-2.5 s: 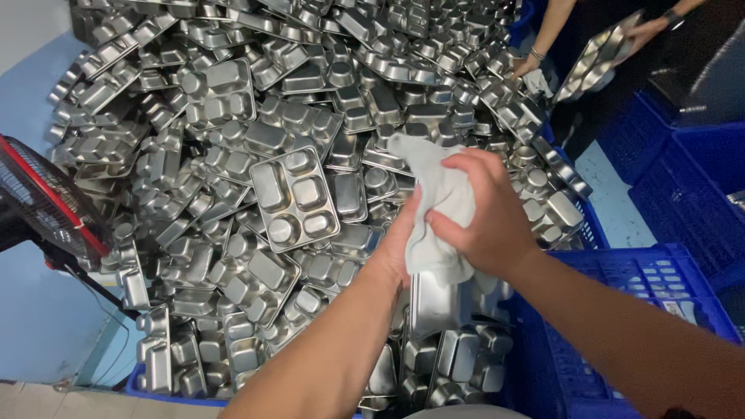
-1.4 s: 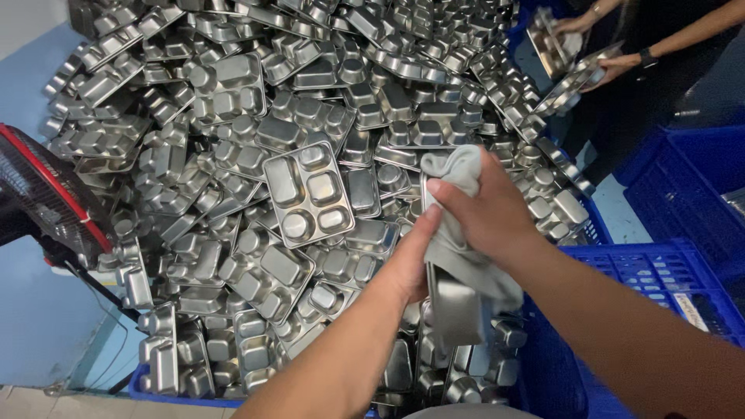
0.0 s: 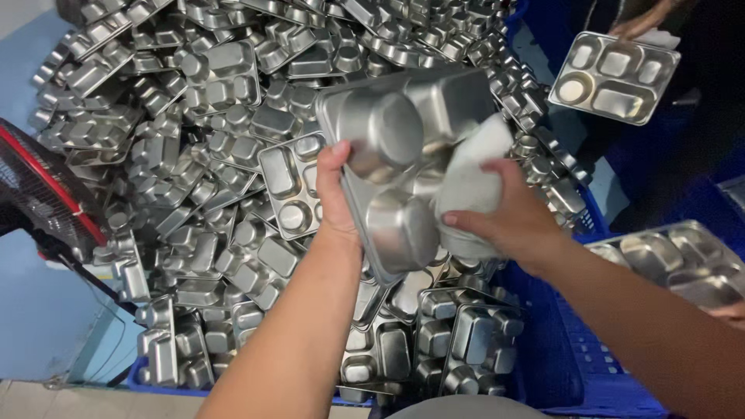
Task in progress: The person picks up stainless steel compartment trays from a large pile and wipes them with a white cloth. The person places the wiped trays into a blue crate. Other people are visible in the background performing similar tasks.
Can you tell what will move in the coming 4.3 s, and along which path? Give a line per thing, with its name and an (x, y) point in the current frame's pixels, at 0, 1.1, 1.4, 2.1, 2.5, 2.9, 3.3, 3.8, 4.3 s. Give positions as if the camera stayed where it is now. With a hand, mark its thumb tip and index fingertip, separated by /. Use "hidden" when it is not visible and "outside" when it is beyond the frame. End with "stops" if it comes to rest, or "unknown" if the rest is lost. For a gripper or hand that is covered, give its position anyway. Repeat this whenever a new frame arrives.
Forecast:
white cloth: (475, 186) (531, 149) (561, 159) (499, 133) (435, 184) (396, 215) (424, 267) (549, 355) (690, 367)
steel compartment tray: (407, 169) (442, 171) (451, 144) (431, 196) (463, 222) (427, 181) (444, 189) (505, 253) (651, 268)
left hand: (339, 144)/(385, 126) (456, 276)/(503, 188) (370, 174)/(385, 169) (349, 195)/(374, 178) (377, 207)/(389, 204) (338, 169)/(363, 165) (356, 191)/(383, 181) (436, 226)/(452, 224) (590, 253)/(587, 238)
right hand: (451, 220)/(479, 176) (497, 157)/(484, 162) (515, 163)/(519, 157) (486, 124)/(503, 121) (423, 184)/(444, 165) (405, 293)/(396, 240) (424, 230)/(416, 230) (549, 314)/(539, 318) (702, 329)/(685, 332)

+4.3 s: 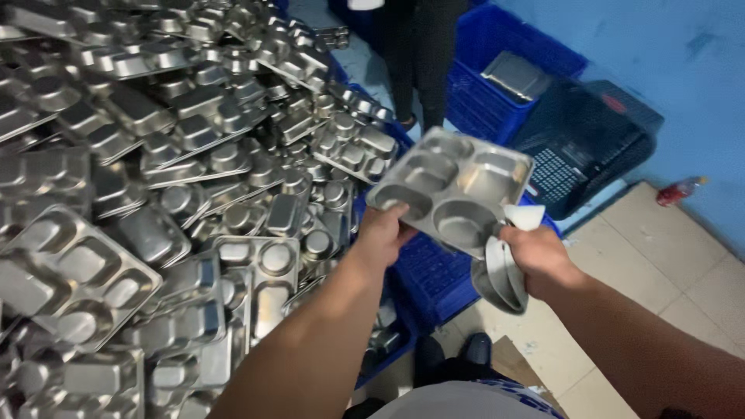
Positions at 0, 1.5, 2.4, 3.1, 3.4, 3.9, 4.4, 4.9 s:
white cloth: (506, 265) (351, 313) (454, 295) (631, 238) (674, 188) (612, 105) (481, 63) (382, 60)
steel compartment tray: (454, 192) (396, 227) stops
left hand: (407, 204)/(401, 190) (350, 308)/(336, 282) (430, 275)/(444, 276) (646, 205)/(648, 204) (633, 157)/(611, 157) (586, 89)/(584, 99) (431, 100)/(424, 111) (367, 140)/(364, 141)
right hand: (500, 232)/(494, 236) (383, 281)/(395, 274) (481, 282)/(452, 278) (636, 200)/(605, 212) (689, 159)/(658, 171) (624, 72)/(592, 100) (477, 42)/(467, 66) (369, 49)/(367, 66)

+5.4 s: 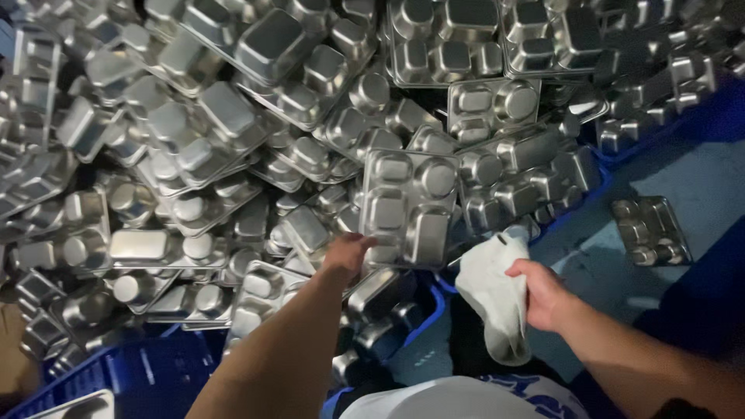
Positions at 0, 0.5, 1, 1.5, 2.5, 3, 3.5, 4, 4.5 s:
white cloth: (496, 293) (518, 260) (494, 217) (467, 149) (345, 235) (370, 231) (410, 198) (441, 163) (520, 181)
steel compartment tray: (407, 209) (414, 193) (427, 193) (429, 193) (306, 206) (307, 242) (265, 195) (349, 185) (360, 262)
left hand: (374, 240)/(363, 239) (401, 175)/(374, 156) (388, 189)/(371, 176) (379, 246)/(384, 215) (234, 146)/(307, 126) (169, 194)/(251, 140) (91, 197)/(195, 113) (223, 236)/(312, 145) (135, 289)/(261, 162)
right hand: (510, 272)/(489, 271) (535, 240)/(507, 242) (497, 187)/(478, 195) (455, 117)/(435, 132) (356, 283)/(336, 174) (414, 276)/(373, 219) (410, 195)/(413, 159) (409, 141)/(409, 103) (443, 126)/(424, 150)

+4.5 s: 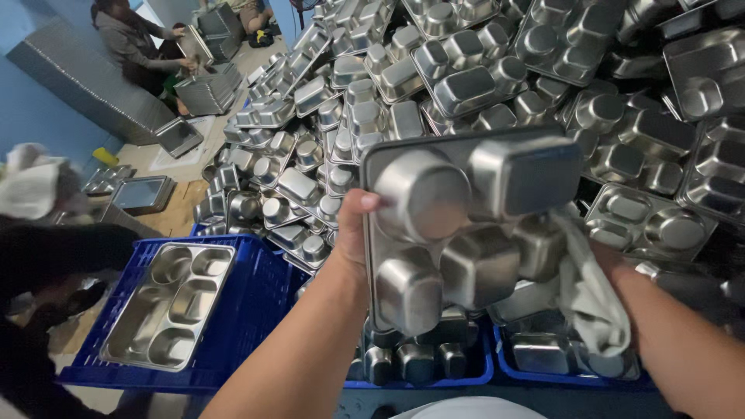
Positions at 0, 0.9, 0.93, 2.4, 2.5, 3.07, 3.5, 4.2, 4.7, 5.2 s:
white cloth: (591, 291) (494, 167) (494, 167) (529, 287) (536, 286) (554, 202) (561, 212) (435, 215) (413, 248) (429, 197)
steel compartment tray: (471, 227) (460, 189) (460, 189) (454, 222) (459, 221) (501, 233) (498, 266) (478, 251) (451, 204) (445, 234)
left hand: (372, 196)/(435, 177) (452, 189)/(473, 136) (447, 191)/(470, 142) (354, 185)/(397, 173) (358, 184)/(397, 180) (398, 213)/(408, 191) (423, 228)/(435, 246) (408, 193)/(441, 212) (381, 177)/(405, 182) (378, 192)/(407, 202)
right hand: (542, 222)/(520, 235) (529, 131)/(479, 116) (524, 134)/(482, 114) (555, 207)/(537, 210) (559, 205)/(542, 208) (565, 216)/(554, 202) (565, 235)/(560, 207) (394, 278)/(422, 230) (417, 273)/(411, 258) (428, 214)/(435, 200)

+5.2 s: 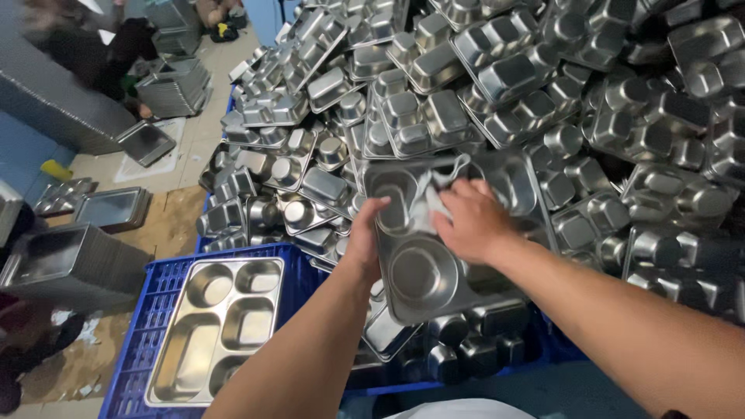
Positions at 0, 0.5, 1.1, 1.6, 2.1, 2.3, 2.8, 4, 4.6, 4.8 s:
white cloth: (433, 198) (467, 187) (472, 231) (450, 267) (407, 334) (424, 318) (528, 321) (674, 241) (737, 245) (717, 244)
steel compartment tray: (460, 233) (458, 232) (415, 231) (382, 337) (324, 313) (313, 333) (624, 119) stops
steel compartment tray: (674, 280) (674, 280) (674, 280) (674, 280) (674, 280) (674, 280) (674, 280) (674, 280) (705, 228) (730, 216)
left hand: (383, 198)/(411, 205) (386, 204)/(415, 211) (353, 217)/(382, 216) (341, 266)/(358, 268) (303, 299)/(289, 292) (302, 301)/(278, 293) (510, 302)/(511, 300) (649, 196)/(641, 221) (593, 220)/(584, 219) (631, 220)/(617, 222)
right hand: (434, 215)/(439, 201) (476, 202)/(477, 180) (485, 248)/(472, 231) (429, 271)/(436, 243) (386, 298)/(395, 301) (412, 300)/(420, 295) (563, 296)/(545, 289) (702, 227)/(679, 226) (741, 234)/(717, 239) (723, 232)/(699, 240)

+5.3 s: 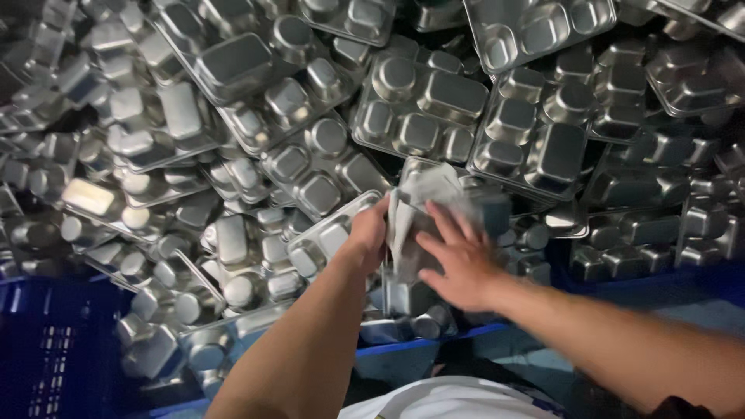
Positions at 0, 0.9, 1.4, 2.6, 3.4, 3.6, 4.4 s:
white cloth: (421, 209) (395, 245) (416, 176) (507, 138) (396, 212) (396, 213) (320, 262)
steel compartment tray: (442, 244) (408, 179) (393, 169) (416, 185) (370, 168) (352, 131) (349, 162)
left hand: (388, 198)/(410, 209) (310, 160)/(347, 169) (274, 158)/(308, 166) (283, 176)/(321, 177) (354, 224)/(346, 239) (266, 186)/(208, 184) (225, 209)/(275, 188)
right hand: (417, 271)/(416, 231) (401, 290)/(395, 220) (447, 241)/(425, 194) (495, 112)/(496, 112) (379, 145)/(360, 167) (384, 172)/(380, 175) (318, 233)/(310, 228)

